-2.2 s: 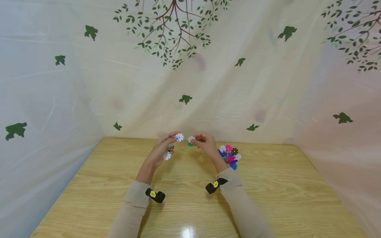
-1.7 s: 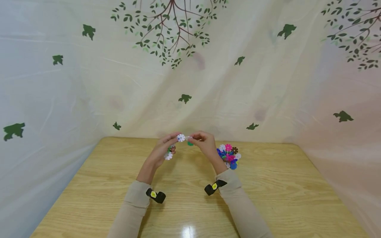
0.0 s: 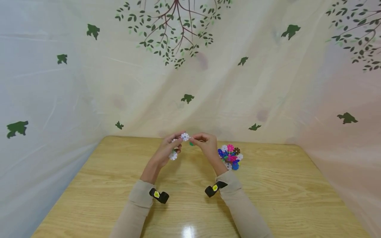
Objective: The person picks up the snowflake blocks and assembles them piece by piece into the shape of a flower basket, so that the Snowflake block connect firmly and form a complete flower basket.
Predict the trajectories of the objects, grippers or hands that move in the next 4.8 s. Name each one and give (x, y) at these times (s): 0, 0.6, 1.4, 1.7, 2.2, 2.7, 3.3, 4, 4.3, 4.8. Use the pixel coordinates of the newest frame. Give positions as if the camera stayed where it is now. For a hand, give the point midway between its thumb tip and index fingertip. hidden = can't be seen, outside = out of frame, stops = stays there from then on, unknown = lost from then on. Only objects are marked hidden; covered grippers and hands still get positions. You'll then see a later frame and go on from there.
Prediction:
chain of linked snowflake blocks: (176, 145) (173, 147) (164, 143) (164, 142) (164, 144) (165, 144) (167, 145) (169, 145) stops
white snowflake block: (185, 137) (179, 139) (167, 132) (167, 132) (168, 133) (169, 134) (171, 135) (174, 135) stops
white snowflake block: (191, 138) (185, 140) (174, 133) (174, 133) (175, 134) (176, 135) (179, 135) (182, 137) stops
green snowflake block: (192, 143) (192, 143) (192, 143) (192, 142) (191, 144) (187, 149) (190, 137) (188, 135) stops
left hand: (184, 135) (182, 138) (172, 131) (171, 131) (172, 132) (173, 133) (175, 133) (178, 134) stops
right hand: (191, 138) (188, 141) (192, 141) (194, 144) (191, 145) (188, 149) (191, 136) stops

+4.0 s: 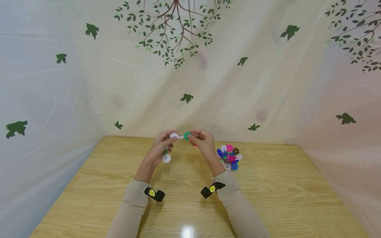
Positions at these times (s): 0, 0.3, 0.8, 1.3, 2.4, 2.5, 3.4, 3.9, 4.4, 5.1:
white snowflake block: (174, 136) (175, 135) (174, 135) (176, 138) (166, 135) (166, 135) (166, 135) (167, 135) stops
white snowflake block: (181, 138) (181, 137) (181, 136) (183, 138) (172, 133) (172, 134) (173, 134) (173, 135) (173, 134) hidden
green snowflake block: (188, 136) (187, 136) (186, 135) (187, 135) (178, 131) (178, 132) (179, 133) (179, 133) (179, 132) (181, 134)
pink snowflake block: hidden hidden hidden hidden (197, 144) (198, 144) (196, 148) (193, 145) (189, 135) (189, 136)
left hand: (178, 134) (178, 134) (181, 135) (185, 136) (175, 131) (175, 131) (176, 131) (177, 133) (177, 133) (180, 134)
right hand: (189, 134) (189, 134) (189, 135) (190, 134) (197, 145) (196, 145) (196, 149) (193, 144) (191, 134) (189, 136)

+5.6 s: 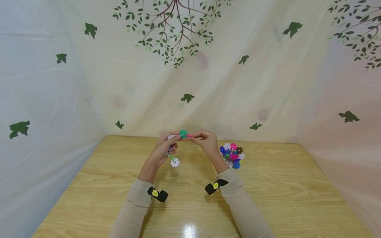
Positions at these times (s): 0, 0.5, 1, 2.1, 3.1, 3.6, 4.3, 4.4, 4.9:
blue snowflake block: hidden hidden hidden (208, 143) (198, 152) (197, 152) (195, 138) stops
right hand: (190, 136) (190, 138) (203, 141) (208, 145) (198, 155) (196, 153) (195, 136) stops

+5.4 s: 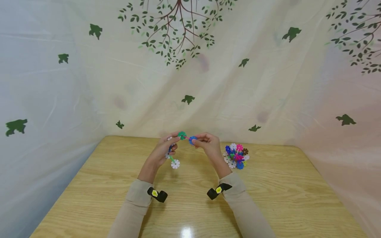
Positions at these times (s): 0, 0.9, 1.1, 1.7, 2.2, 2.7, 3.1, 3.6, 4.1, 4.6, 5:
chain of linked snowflake blocks: (171, 145) (175, 141) (175, 140) (177, 139) (185, 131) (203, 118) (225, 118) (237, 131) (239, 135) stops
white snowflake block: (170, 138) (175, 136) (174, 136) (176, 136) (184, 127) (202, 116) (224, 115) (238, 129) (241, 133) stops
white snowflake block: hidden (180, 135) (179, 134) (182, 133) (190, 125) (208, 115) (230, 116) (243, 131) (245, 135) stops
green snowflake block: (182, 136) (184, 133) (185, 132) (187, 131) (196, 124) (214, 115) (237, 118) (248, 133) (250, 137) stops
pink snowflake block: (188, 138) (189, 137) (190, 136) (192, 135) (202, 128) (219, 120) (239, 125) (249, 138) (250, 141) stops
blue snowflake block: (193, 140) (195, 139) (196, 138) (197, 138) (206, 132) (223, 126) (242, 130) (249, 142) (250, 146) stops
left hand: (181, 135) (178, 137) (179, 136) (184, 139) (185, 140) (199, 131) (215, 135) (224, 146) stops
right hand: (194, 139) (195, 137) (196, 136) (198, 135) (207, 129) (224, 124) (242, 128) (251, 140) (252, 143) stops

